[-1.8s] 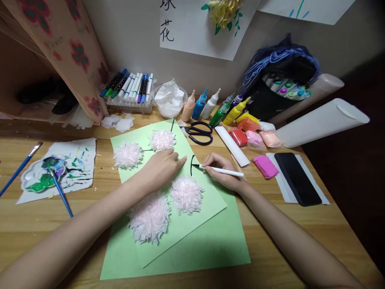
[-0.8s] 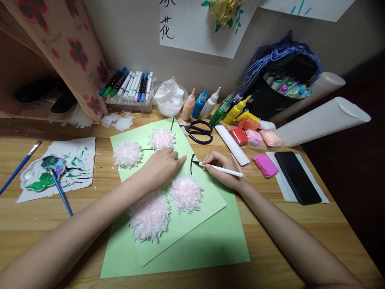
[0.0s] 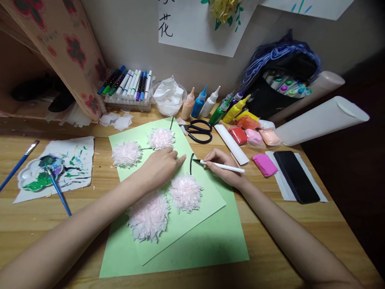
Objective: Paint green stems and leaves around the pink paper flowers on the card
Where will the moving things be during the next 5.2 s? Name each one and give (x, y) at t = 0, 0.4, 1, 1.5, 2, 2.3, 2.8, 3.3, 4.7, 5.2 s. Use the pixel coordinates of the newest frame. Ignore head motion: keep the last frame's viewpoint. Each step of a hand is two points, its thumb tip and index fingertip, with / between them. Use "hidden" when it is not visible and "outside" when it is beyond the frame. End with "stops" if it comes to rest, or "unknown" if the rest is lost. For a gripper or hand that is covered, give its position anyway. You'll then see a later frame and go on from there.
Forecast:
green card with pink paper flowers: (164, 185) (164, 185) (164, 185) (164, 185) (164, 185) (164, 185) (164, 183) (172, 209) (164, 176) (169, 175)
left hand: (178, 163)/(181, 159) (176, 163)/(181, 158) (176, 162)/(183, 157) (176, 163)/(183, 156) (176, 164)/(183, 157) (176, 163)/(183, 157) (141, 125)/(143, 126) (135, 150)/(121, 154) (84, 188)/(103, 179) unknown
right hand: (206, 163)/(207, 164) (204, 165)/(204, 165) (204, 160)/(204, 159) (203, 165)/(204, 166) (203, 168)/(204, 169) (204, 170)/(206, 172) (210, 153)/(204, 160) (213, 152)/(208, 160) unknown

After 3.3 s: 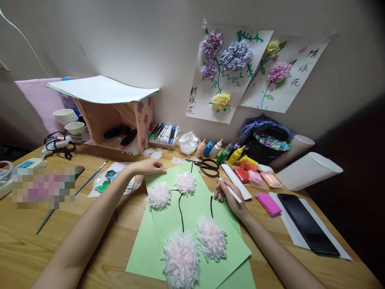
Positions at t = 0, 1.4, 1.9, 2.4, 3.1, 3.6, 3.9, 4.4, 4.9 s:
white marker pen with dark tip: (230, 190) hidden hidden hidden (237, 185) (234, 188) (231, 187) (229, 187) (229, 185)
green card with pink paper flowers: (188, 221) (186, 192) (189, 194) (192, 196) (190, 195) (190, 194) (190, 195) (189, 192) (189, 192)
left hand: (168, 172)/(158, 173) (141, 188)/(146, 187) unknown

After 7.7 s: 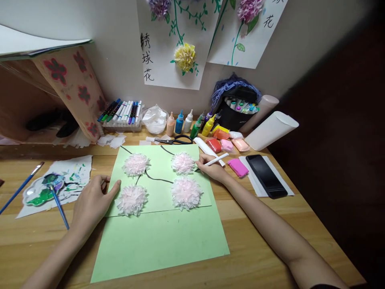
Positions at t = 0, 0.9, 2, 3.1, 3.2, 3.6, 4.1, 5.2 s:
white marker pen with dark tip: (212, 161) (212, 162) (219, 170) (214, 172) (215, 172) stops
right hand: (194, 163)/(203, 168) (196, 163)/(205, 168) (202, 172)/(204, 175) (198, 175)/(207, 177) (198, 175)/(207, 177) (199, 176)/(211, 178) (201, 179)/(213, 179) (200, 174)/(210, 177)

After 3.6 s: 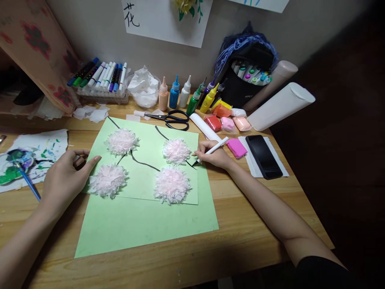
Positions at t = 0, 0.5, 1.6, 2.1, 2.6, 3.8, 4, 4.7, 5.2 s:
right hand: (192, 155)/(205, 157) (194, 158)/(207, 158) (194, 152)/(204, 156) (190, 152)/(200, 157) (191, 153)/(202, 157) (193, 150)/(202, 155) (191, 152)/(200, 156) (196, 157)/(206, 158) (198, 149)/(209, 155)

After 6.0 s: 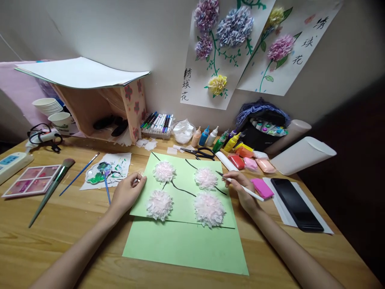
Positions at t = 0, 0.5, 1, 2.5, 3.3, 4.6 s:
white marker pen with dark tip: (245, 189) (214, 192) (211, 195) (203, 201) (216, 199) (212, 200)
right hand: (228, 178)/(226, 177) (201, 188)/(209, 195) (199, 190)/(208, 198) (196, 198)/(193, 198) (210, 194)/(208, 194) (204, 195)/(203, 196)

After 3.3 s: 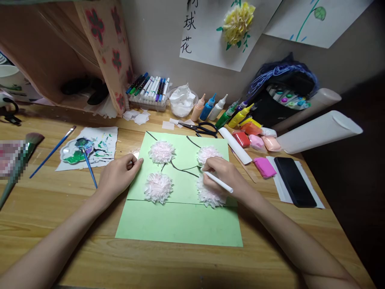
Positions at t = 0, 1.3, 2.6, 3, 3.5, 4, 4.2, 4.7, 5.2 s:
white marker pen with dark tip: (217, 180) (212, 182) (209, 185) (209, 184) (212, 182) (215, 181) (218, 177) stops
right hand: (210, 175)/(208, 175) (203, 176)/(203, 177) (200, 182)/(198, 180) (201, 181)/(200, 179) (205, 179)/(203, 177) (209, 175)/(208, 174) stops

